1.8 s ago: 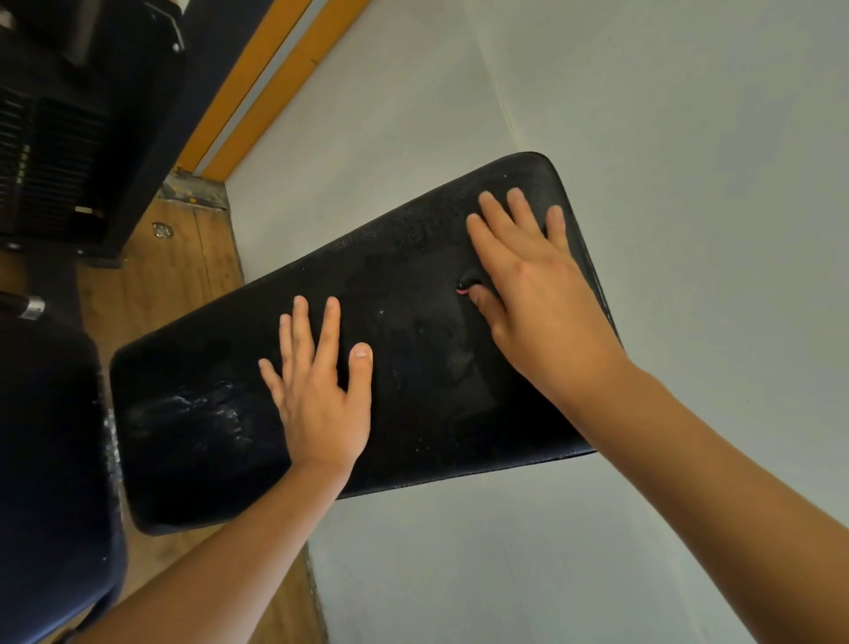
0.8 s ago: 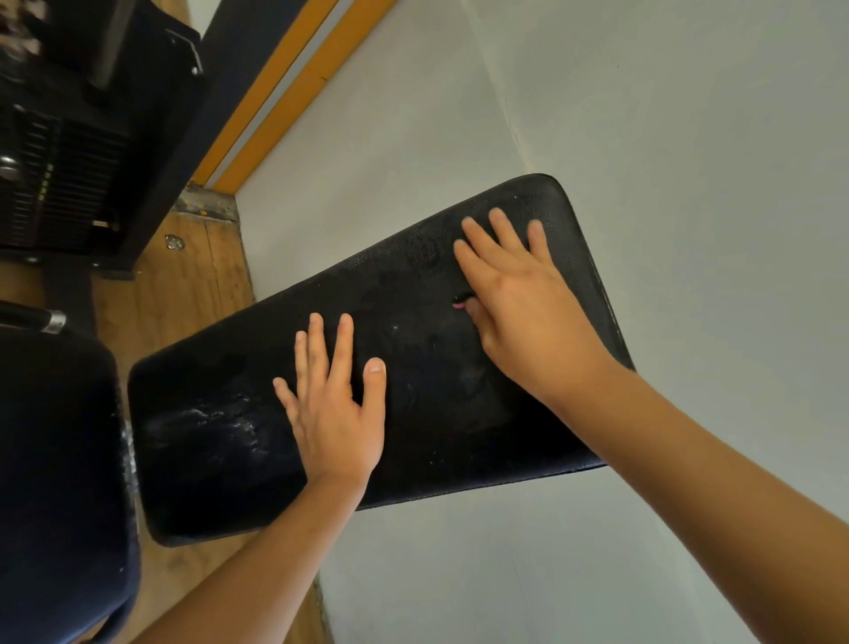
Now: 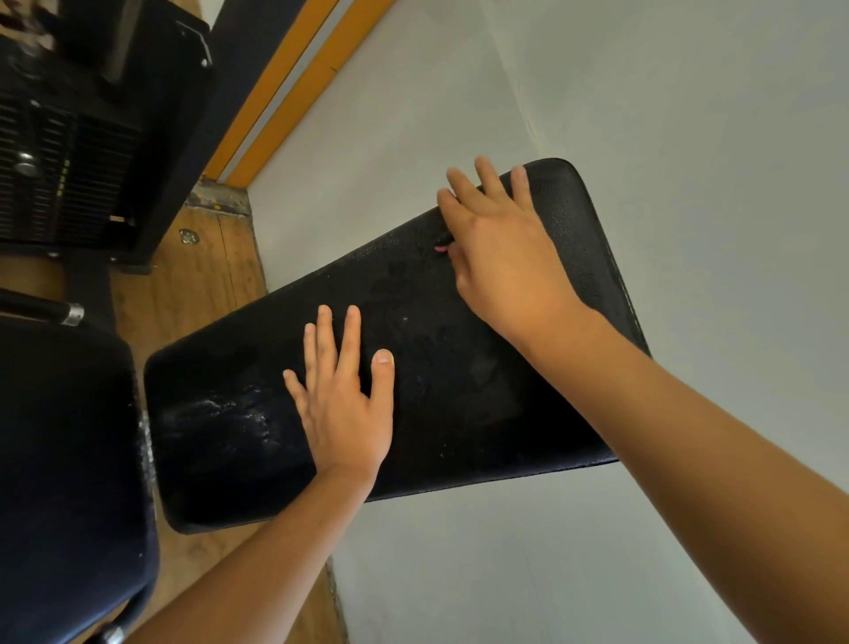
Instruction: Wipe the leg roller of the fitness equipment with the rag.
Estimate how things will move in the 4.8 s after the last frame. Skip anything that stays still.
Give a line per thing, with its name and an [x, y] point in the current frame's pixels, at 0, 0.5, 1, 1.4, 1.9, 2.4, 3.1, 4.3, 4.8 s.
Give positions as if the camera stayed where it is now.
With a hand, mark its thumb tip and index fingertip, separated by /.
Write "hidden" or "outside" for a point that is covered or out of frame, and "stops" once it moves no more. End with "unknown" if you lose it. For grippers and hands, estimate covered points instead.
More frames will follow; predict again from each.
pink and black rag: [444, 246] [458, 290] [510, 432] [457, 321] [451, 339] [458, 359] [422, 271] [417, 329] [401, 276]
right hand: [466, 240]/[452, 192] [481, 286]/[462, 226] [542, 441]/[512, 374] [477, 317]/[468, 259] [469, 330]/[457, 272] [483, 365]/[460, 302] [444, 272]/[427, 214] [429, 322]/[430, 274] [416, 280]/[405, 219]

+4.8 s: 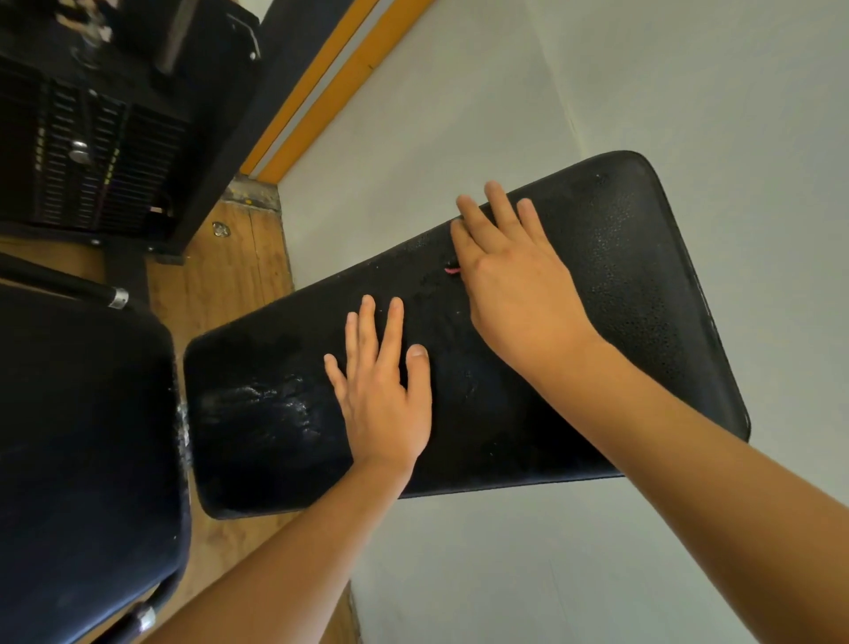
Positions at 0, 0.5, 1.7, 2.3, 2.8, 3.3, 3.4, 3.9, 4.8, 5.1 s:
pink and black rag: [454, 267] [483, 417] [438, 319] [432, 285] [408, 253] [425, 307] [439, 345] [453, 419] [392, 317] [391, 306]
left hand: [410, 345]/[390, 300] [407, 345]/[388, 301] [406, 345]/[389, 298] [405, 345]/[389, 299] [404, 347]/[389, 299] [403, 347]/[387, 298] [379, 347]/[360, 300] [359, 357]/[338, 317] [358, 362]/[338, 322] [357, 365]/[338, 322]
right hand: [470, 271]/[461, 208] [509, 415]/[486, 368] [460, 324]/[445, 253] [451, 290]/[438, 216] [423, 248]/[410, 180] [453, 318]/[423, 249] [466, 354]/[437, 283] [486, 420]/[466, 370] [418, 317]/[404, 268] [420, 309]/[406, 257]

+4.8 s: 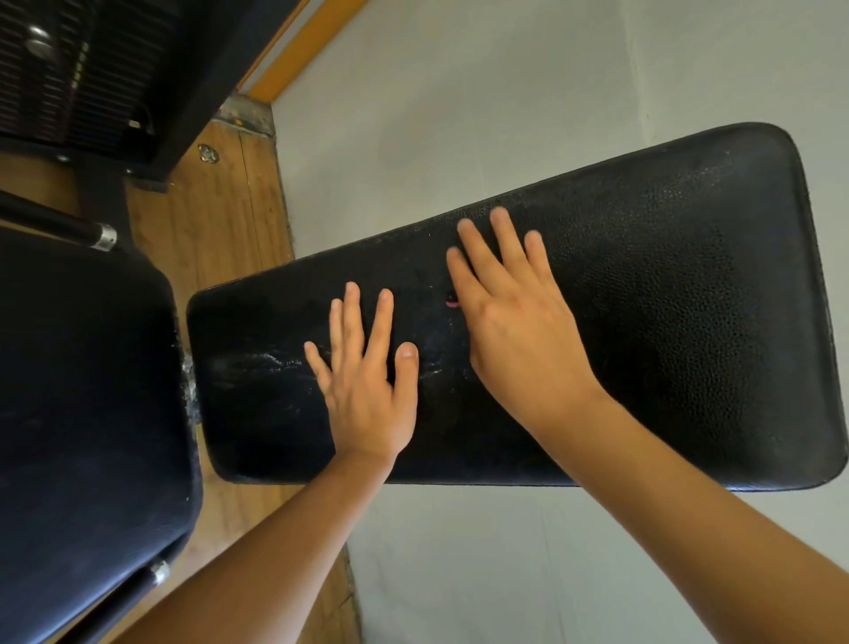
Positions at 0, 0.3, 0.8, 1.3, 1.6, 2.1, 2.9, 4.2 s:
pink and black rag: [452, 300] [454, 290] [438, 261] [422, 293] [419, 290] [425, 265] [445, 270] [460, 305]
left hand: [398, 340]/[377, 293] [397, 343]/[376, 293] [397, 342]/[378, 292] [416, 314]/[412, 263] [407, 309]/[403, 262] [425, 262]/[421, 218] [428, 209]/[414, 172] [426, 250]/[399, 207]
right hand: [478, 300]/[465, 241] [484, 294]/[469, 229] [465, 257]/[451, 200] [457, 319]/[457, 234] [510, 328]/[514, 258] [506, 325]/[509, 251] stops

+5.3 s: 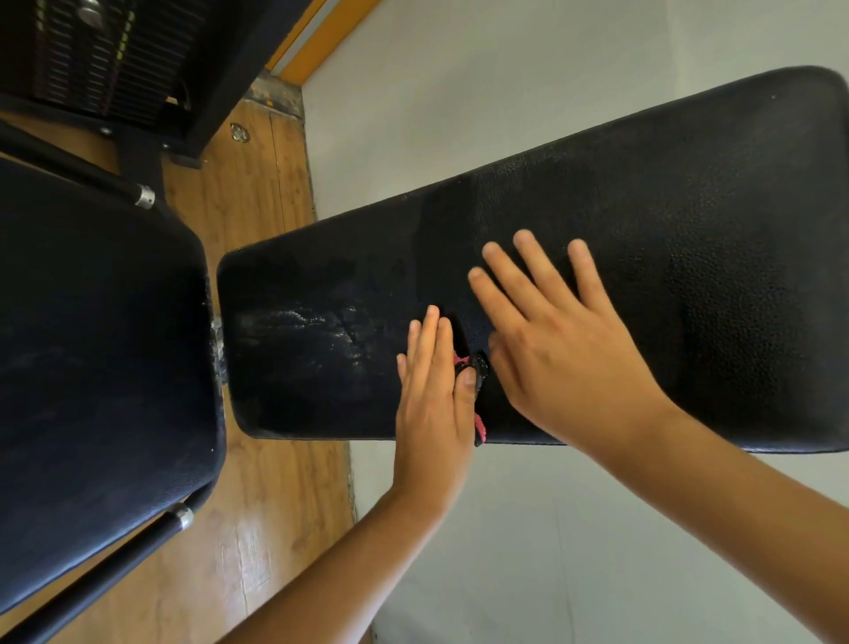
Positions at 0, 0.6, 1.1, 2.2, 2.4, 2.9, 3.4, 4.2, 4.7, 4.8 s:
pink and black rag: [471, 372] [425, 349] [431, 301] [416, 293] [417, 247] [413, 243] [411, 255] [398, 302] [395, 249] [396, 276]
left hand: [463, 366]/[440, 317] [418, 349]/[390, 298] [420, 296]/[387, 249] [407, 291]/[374, 249] [403, 236]/[370, 195] [398, 238]/[366, 196] [402, 249]/[368, 207] [383, 294]/[366, 248] [376, 215]/[367, 176] [379, 262]/[371, 220]
right hand: [492, 330]/[482, 260] [458, 346]/[456, 274] [456, 343]/[454, 273] [454, 347]/[451, 273] [454, 346]/[451, 273] [454, 348]/[452, 272] [455, 346]/[452, 272] [439, 368]/[452, 275] stops

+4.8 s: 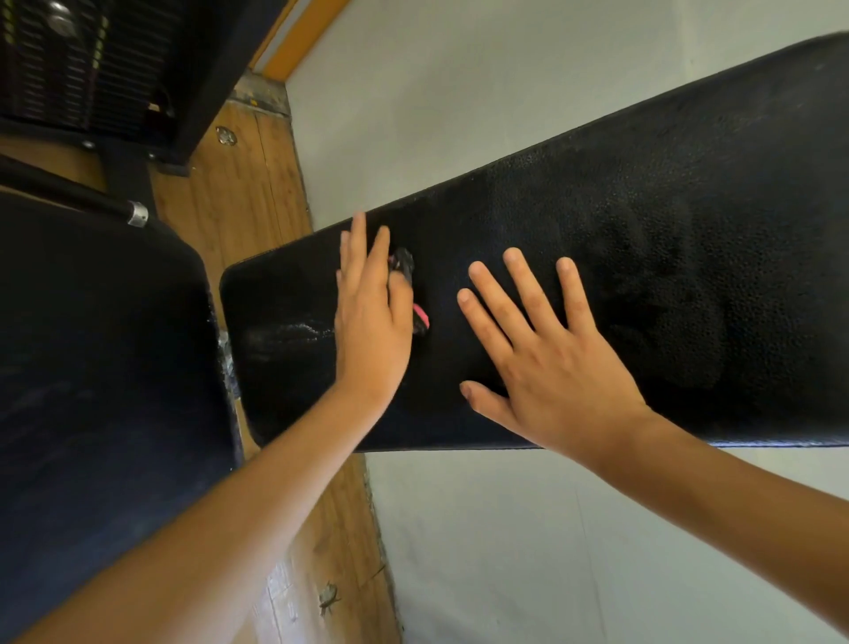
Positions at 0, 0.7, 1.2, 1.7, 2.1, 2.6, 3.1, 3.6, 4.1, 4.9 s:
pink and black rag: [409, 281] [403, 275] [421, 318] [412, 374] [409, 393] [399, 393] [388, 378] [378, 317] [364, 291] [365, 275]
left hand: [391, 269]/[378, 224] [381, 229]/[365, 186] [400, 287]/[376, 247] [395, 347]/[364, 305] [393, 373]/[363, 330] [389, 373]/[368, 325] [379, 359]/[362, 311] [373, 303]/[368, 241] [361, 278]/[357, 215] [354, 257]/[350, 200]
right hand: [461, 378]/[468, 280] [461, 376]/[466, 280] [460, 376]/[466, 280] [459, 377]/[466, 280] [458, 374]/[465, 280] [426, 381]/[421, 309] [421, 369]/[425, 304] [412, 352]/[432, 291] [434, 350]/[476, 301] [429, 348]/[473, 300]

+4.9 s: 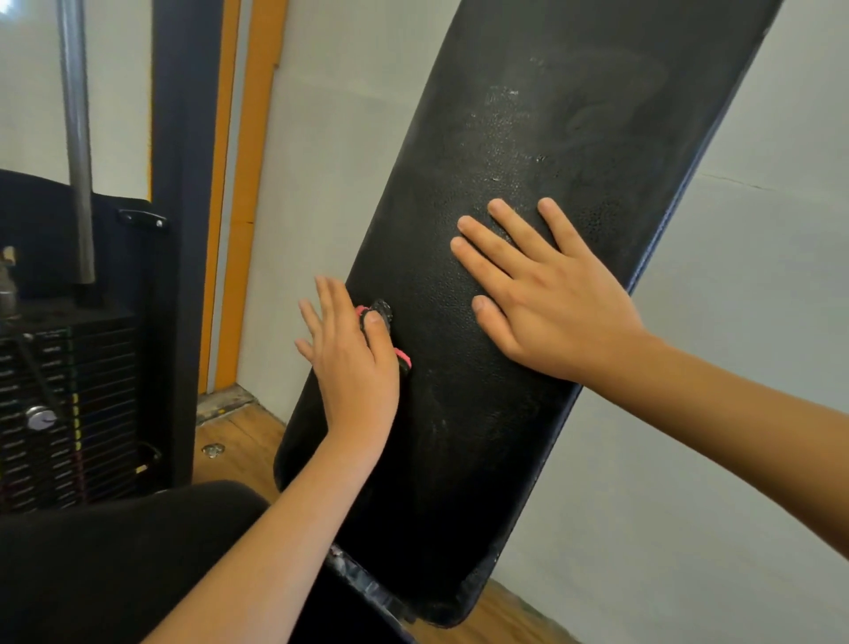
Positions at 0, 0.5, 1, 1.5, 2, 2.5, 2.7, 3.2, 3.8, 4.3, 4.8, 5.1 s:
pink and black rag: [385, 324] [390, 307] [398, 329] [379, 347] [373, 363] [389, 345] [440, 376] [454, 386] [447, 389] [477, 422] [477, 430] [432, 434]
left hand: [364, 312]/[326, 276] [370, 290]/[339, 245] [378, 308]/[356, 260] [366, 325]/[350, 275] [360, 340]/[342, 291] [379, 332]/[339, 283] [431, 361]/[400, 308] [447, 373]/[404, 316] [435, 375]/[394, 322] [465, 406]/[435, 347] [467, 420]/[450, 357] [419, 424]/[404, 363]

